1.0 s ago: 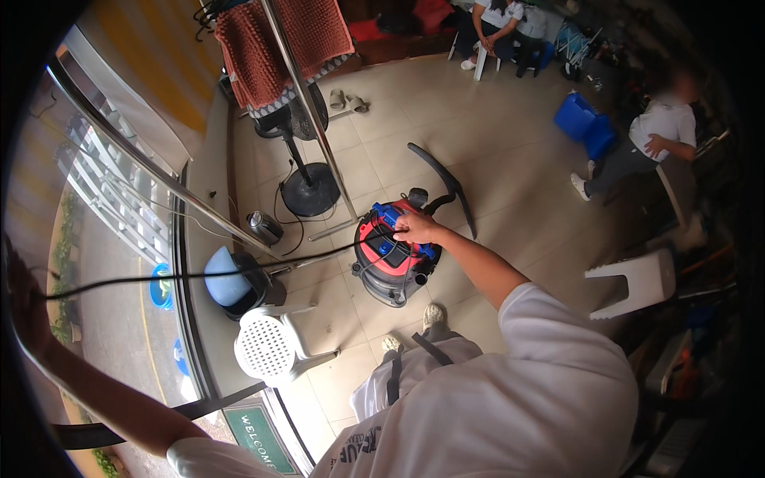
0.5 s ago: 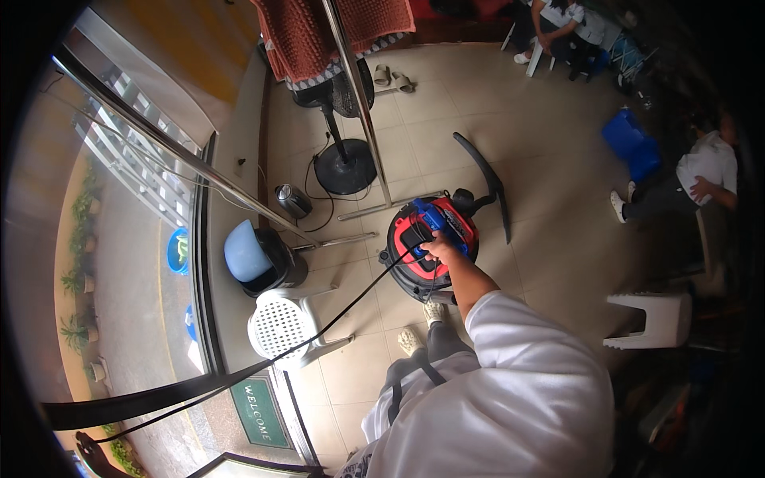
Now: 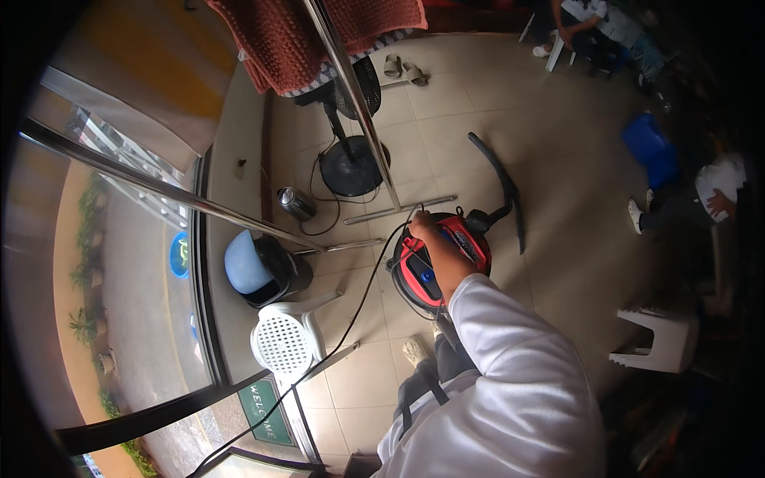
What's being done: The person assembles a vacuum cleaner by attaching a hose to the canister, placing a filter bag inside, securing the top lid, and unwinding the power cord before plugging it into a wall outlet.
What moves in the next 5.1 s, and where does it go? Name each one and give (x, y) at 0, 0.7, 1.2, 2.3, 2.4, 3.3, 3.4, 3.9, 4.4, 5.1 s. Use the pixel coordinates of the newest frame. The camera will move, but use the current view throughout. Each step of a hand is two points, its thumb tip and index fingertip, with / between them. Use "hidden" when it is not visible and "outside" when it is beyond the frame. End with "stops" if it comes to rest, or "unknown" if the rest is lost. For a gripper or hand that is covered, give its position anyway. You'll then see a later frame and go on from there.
red and black canister vacuum cleaner with hose: (438, 261) (439, 267) (472, 259) (504, 227) stops
black power cord with plug: (323, 361) (320, 396) (324, 365) (353, 314) (365, 316) (355, 211) (359, 204) (367, 192) (367, 184) (359, 173)
left hand: outside (132, 473)/(130, 464) (147, 441)/(145, 425) (193, 352)/(201, 335) (218, 322)/(231, 305) (316, 181)/(318, 167) (313, 172)/(317, 158) (305, 168)/(301, 162) (308, 161)/(313, 161) (313, 138)/(316, 138)
right hand: (407, 229)/(411, 218) (476, 269)/(453, 258) (502, 270)/(491, 249) (516, 224)/(530, 211) (517, 226)/(530, 211) (383, 239)/(382, 222) (376, 239)/(379, 212) (401, 215)/(408, 218) (386, 204)/(389, 199) (373, 157)/(396, 136)

